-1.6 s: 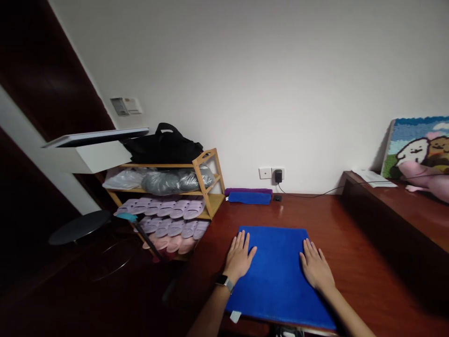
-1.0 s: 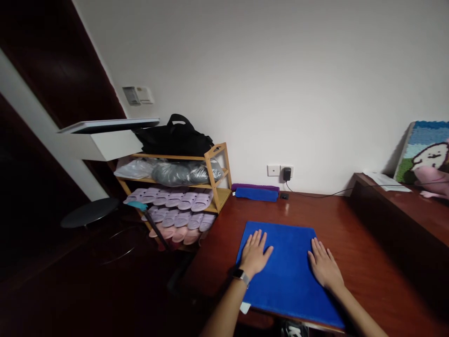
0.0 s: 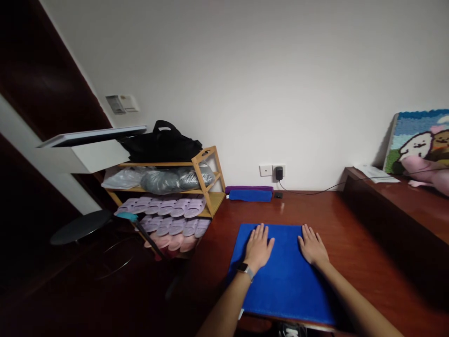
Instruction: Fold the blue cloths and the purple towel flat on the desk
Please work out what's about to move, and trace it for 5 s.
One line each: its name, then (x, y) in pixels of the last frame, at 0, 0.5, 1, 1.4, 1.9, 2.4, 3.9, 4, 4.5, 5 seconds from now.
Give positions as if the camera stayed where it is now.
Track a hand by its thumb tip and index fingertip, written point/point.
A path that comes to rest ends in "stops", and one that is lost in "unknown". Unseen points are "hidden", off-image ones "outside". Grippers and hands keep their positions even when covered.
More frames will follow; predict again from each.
left hand: (274, 239)/(268, 227) (260, 239)/(254, 228) (253, 241)/(248, 228) (261, 237)/(256, 224) (273, 246)/(266, 232) (259, 246)/(251, 233) (257, 240)/(250, 228) (268, 243)/(261, 229) (261, 264)/(254, 245) (251, 265)/(242, 246)
right hand: (299, 237)/(304, 227) (300, 237)/(304, 227) (301, 244)/(306, 233) (301, 246)/(306, 234) (302, 247)/(306, 235) (299, 240)/(305, 229) (303, 254)/(307, 241) (303, 253)/(307, 240) (304, 254)/(307, 240) (309, 278)/(312, 260)

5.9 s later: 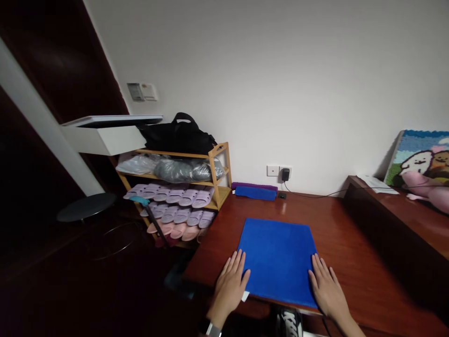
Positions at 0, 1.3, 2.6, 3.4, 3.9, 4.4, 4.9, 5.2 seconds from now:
left hand: (251, 271)/(248, 252) (301, 283)/(301, 261) (289, 262)/(286, 242) (255, 246)/(249, 232) (266, 239)/(257, 226) (279, 231)/(273, 222) (257, 228)/(250, 219) (257, 228)/(250, 219)
right hand: (309, 273)/(313, 257) (314, 297)/(321, 275) (306, 257)/(308, 244) (305, 244)/(307, 234) (301, 235)/(304, 226) (302, 235)/(305, 226) (303, 239)/(306, 230) (304, 241)/(307, 231)

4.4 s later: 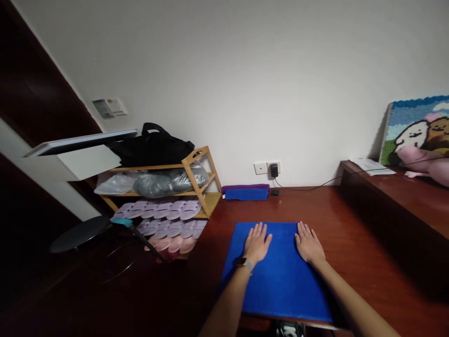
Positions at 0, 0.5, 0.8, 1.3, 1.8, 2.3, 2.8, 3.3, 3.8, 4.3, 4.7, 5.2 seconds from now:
left hand: (270, 235)/(265, 226) (247, 235)/(240, 226) (246, 235)/(240, 226) (290, 242)/(286, 231) (245, 244)/(239, 232) (251, 242)/(246, 230) (261, 263)/(259, 246) (242, 263)/(238, 247) (280, 266)/(276, 246) (244, 277)/(238, 256) (241, 279)/(234, 258) (303, 260)/(297, 243)
right hand: (296, 236)/(299, 225) (298, 240)/(301, 229) (298, 242)/(302, 230) (299, 242)/(302, 230) (299, 243)/(303, 231) (299, 254)/(302, 240) (299, 254)/(302, 240) (306, 277)/(308, 258) (305, 283)/(308, 263) (306, 284)/(309, 263) (301, 262)/(304, 246) (304, 263)/(305, 247)

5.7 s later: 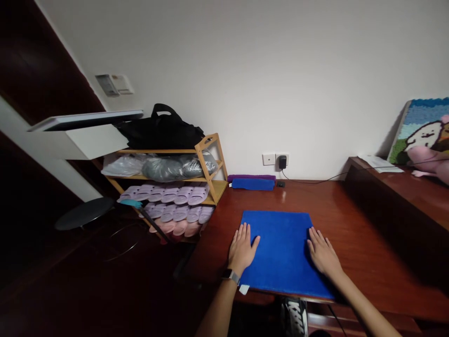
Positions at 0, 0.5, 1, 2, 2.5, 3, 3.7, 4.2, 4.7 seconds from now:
small square blue cloth: (281, 249) (281, 249) (281, 249) (307, 223) (316, 213) (319, 205) (325, 197) stops
left hand: (258, 237)/(249, 224) (277, 231)/(270, 218) (251, 221)/(246, 213) (214, 233)/(213, 224) (215, 231)/(214, 222) (214, 231)/(213, 222) (214, 231)/(214, 222) (209, 244)/(210, 234) (211, 243)/(211, 233)
right hand: (308, 240)/(309, 228) (300, 225)/(304, 215) (301, 224)/(304, 215) unknown

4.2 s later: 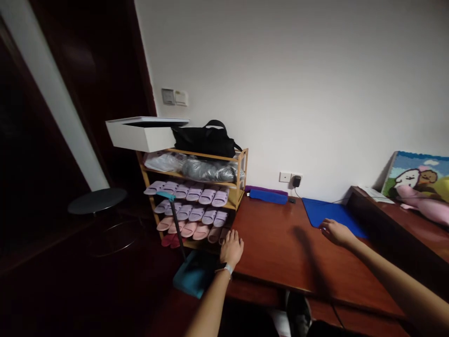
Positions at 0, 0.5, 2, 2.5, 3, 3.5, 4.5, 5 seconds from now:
long blue cloth: (268, 197) (268, 197) (294, 244) (306, 253) (299, 255) (303, 254) (308, 246) (308, 246)
left hand: (239, 239)/(238, 232) (240, 239)/(237, 231) (239, 242)/(250, 229) (282, 265)/(286, 256) (249, 248)/(245, 238) (256, 228)/(255, 219) (241, 246)/(241, 234) (244, 238)/(243, 232)
right hand: (323, 230)/(319, 231) (285, 221)/(282, 219) (284, 274)/(283, 263) (343, 288)/(335, 282) (339, 263)/(337, 254) (338, 251)/(337, 242) (356, 280)/(351, 265) (352, 255)/(347, 247)

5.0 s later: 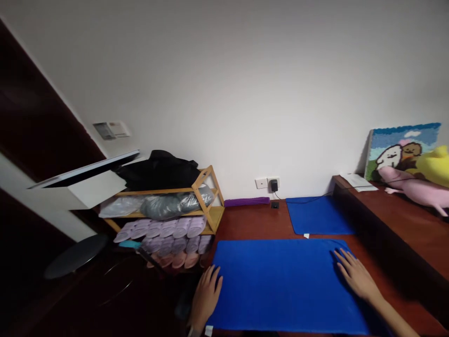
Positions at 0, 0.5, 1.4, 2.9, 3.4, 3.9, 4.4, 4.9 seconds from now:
left hand: (220, 277)/(220, 266) (231, 252)/(229, 242) (230, 251)/(228, 241) (229, 250)/(229, 240) (229, 249)/(228, 240) (237, 285)/(236, 267) stops
right hand: (337, 265)/(334, 253) (333, 255)/(333, 242) (252, 255)/(253, 243) (279, 254)/(279, 242) (339, 249)/(341, 239) (259, 274)/(262, 256) (329, 281)/(334, 264) (327, 284)/(329, 265)

